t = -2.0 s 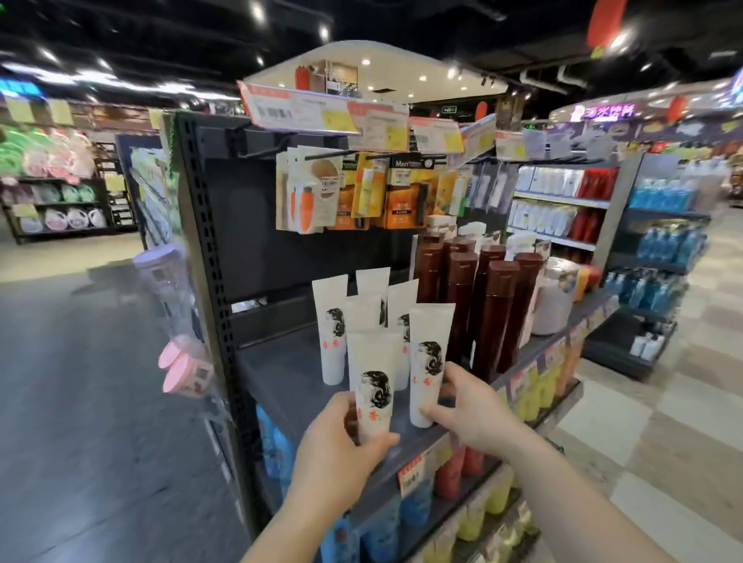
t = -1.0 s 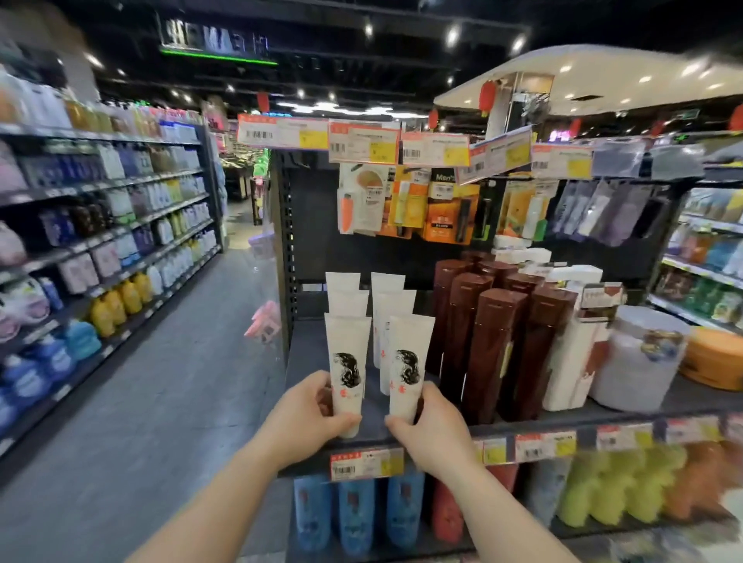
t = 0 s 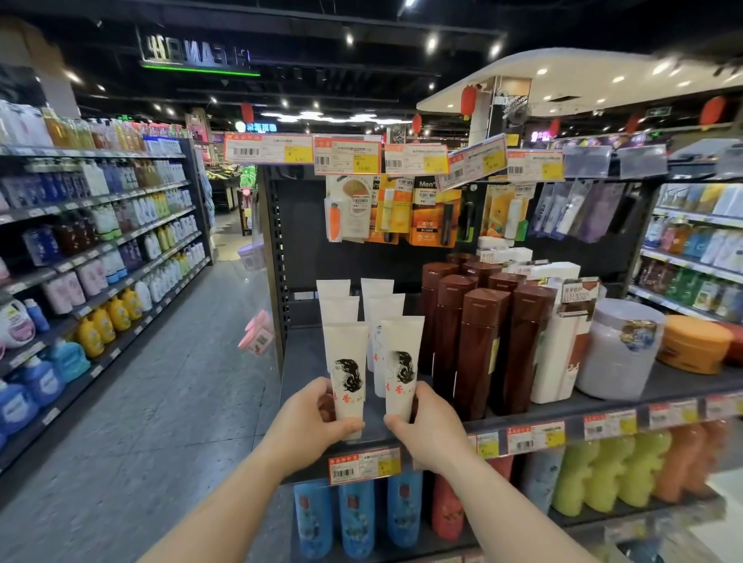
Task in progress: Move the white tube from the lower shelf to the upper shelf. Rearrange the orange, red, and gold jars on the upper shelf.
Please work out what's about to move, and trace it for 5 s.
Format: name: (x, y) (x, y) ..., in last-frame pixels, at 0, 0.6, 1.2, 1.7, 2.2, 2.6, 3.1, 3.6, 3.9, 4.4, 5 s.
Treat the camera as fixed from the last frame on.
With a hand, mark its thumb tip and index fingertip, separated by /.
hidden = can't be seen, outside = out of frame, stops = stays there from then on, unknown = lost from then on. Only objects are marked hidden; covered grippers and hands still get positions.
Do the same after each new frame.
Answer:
orange jar: (693, 342) (693, 342) (693, 342) (693, 342) (693, 342) (693, 342) (701, 337) (667, 350) (652, 353) (662, 351) (670, 347)
red jar: (733, 344) (733, 344) (733, 344) (733, 344) (733, 344) (733, 344) (730, 337) (691, 335) (702, 334) (692, 329) (706, 331)
left hand: (361, 427)/(349, 392) (350, 432)/(348, 406) (355, 435)/(342, 393) (381, 437)/(345, 405) (664, 453)/(595, 407) outside/(706, 353) outside/(692, 306) (696, 352)/(659, 322) (671, 360)/(649, 323) (687, 342)/(649, 315) (686, 347)/(654, 315)
right hand: (386, 413)/(397, 392) (393, 417)/(404, 395) (395, 419)/(403, 397) (426, 435)/(436, 398) (676, 445)/(663, 408) (728, 390)/(722, 359) (726, 357)/(708, 309) (703, 358)/(650, 317) (708, 356)/(657, 313) (689, 347)/(652, 313) (608, 315)/(578, 283)

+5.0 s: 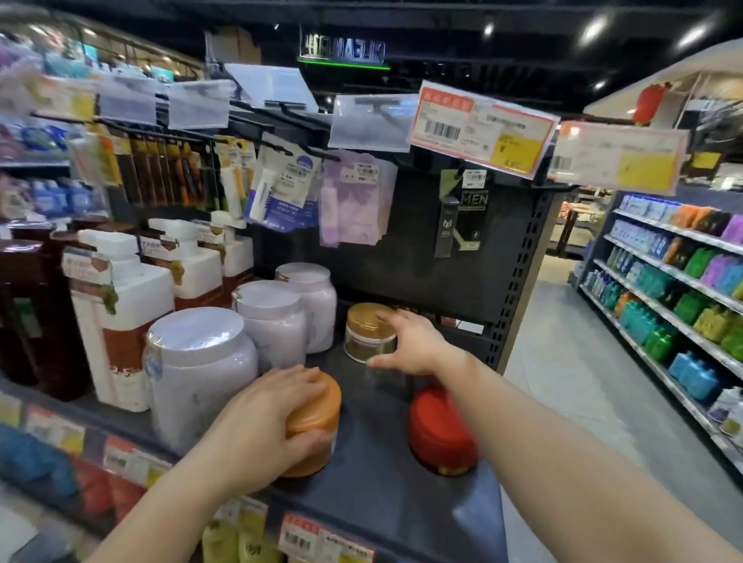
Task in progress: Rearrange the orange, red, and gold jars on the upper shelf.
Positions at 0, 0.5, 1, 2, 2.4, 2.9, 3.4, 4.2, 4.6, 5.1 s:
orange jar: (304, 420) (304, 421) (299, 426) (285, 427) stops
red jar: (443, 431) (443, 431) (443, 431) (450, 435) (467, 490) (469, 488) (462, 492) (462, 489) (464, 499) (420, 531)
gold-lidded jar: (370, 333) (365, 336) (369, 389) (381, 463) (378, 447) (377, 448) (368, 446) (370, 450) stops
left hand: (332, 433)/(336, 370) (331, 433)/(331, 369) (329, 429)/(330, 367) (387, 507)/(391, 409) (386, 484)/(382, 400) (386, 487)/(380, 400) (378, 481)/(373, 397) (376, 491)/(359, 403) (374, 499)/(358, 394) (282, 513)/(266, 409)
right hand: (365, 362)/(378, 310) (357, 367)/(366, 312) (360, 425)/(363, 358) (454, 484)/(445, 401) (498, 544)/(457, 459) (444, 528)/(471, 428) (451, 532)/(477, 441) (448, 529)/(464, 434) (447, 532)/(464, 439) (370, 493)/(388, 399)

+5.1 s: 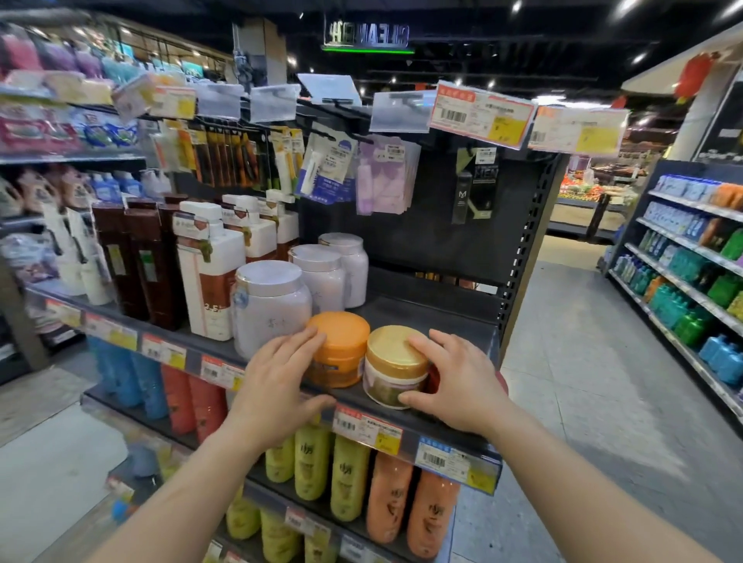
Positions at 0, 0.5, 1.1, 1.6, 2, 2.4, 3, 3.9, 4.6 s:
left hand: (333, 404)/(320, 332) (317, 385)/(305, 315) (311, 384)/(298, 312) (316, 376)/(300, 306) (318, 376)/(303, 307) (317, 379)/(314, 322) (313, 394)/(306, 332) (312, 394)/(305, 329) (373, 394)/(364, 325)
right hand: (398, 390)/(411, 328) (380, 377)/(401, 318) (313, 349)/(329, 309) (309, 343)/(335, 312) (312, 350)/(338, 309) (313, 346)/(335, 307) (321, 345)/(342, 312) (320, 343)/(342, 317) (394, 372)/(393, 320)

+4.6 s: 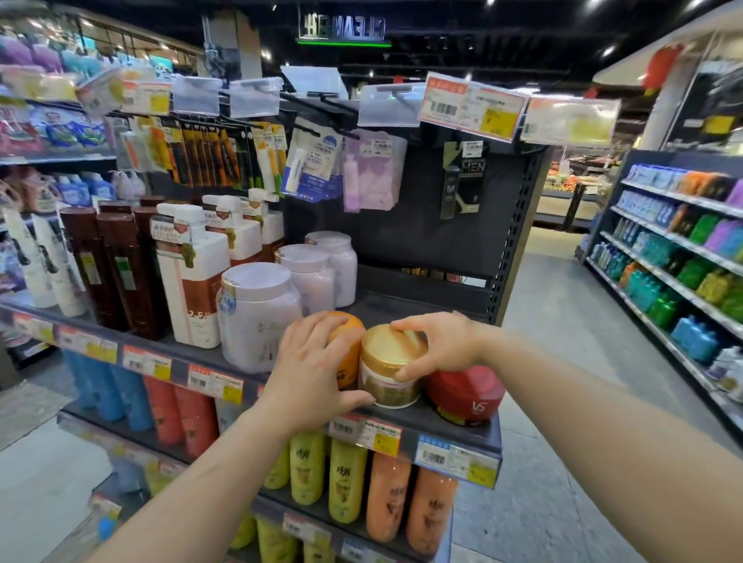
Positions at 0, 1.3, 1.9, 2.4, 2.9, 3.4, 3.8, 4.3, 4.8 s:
red jar: (466, 391) (466, 391) (466, 391) (466, 391) (466, 391) (465, 388) (464, 388) (469, 390) (483, 397)
left hand: (372, 395)/(360, 326) (364, 405)/(358, 327) (364, 405)/(355, 328) (364, 406)/(355, 329) (363, 407)/(356, 329) (425, 410)/(416, 335) (418, 415)/(417, 340) (417, 411)/(411, 330) (364, 414)/(347, 329)
right hand: (393, 372)/(388, 319) (386, 371)/(379, 315) (378, 364)/(391, 318) (372, 364)/(385, 315) (377, 369)/(389, 314) (460, 408)/(446, 340) (458, 406)/(449, 345) (436, 393)/(435, 329) (396, 406)/(391, 331)

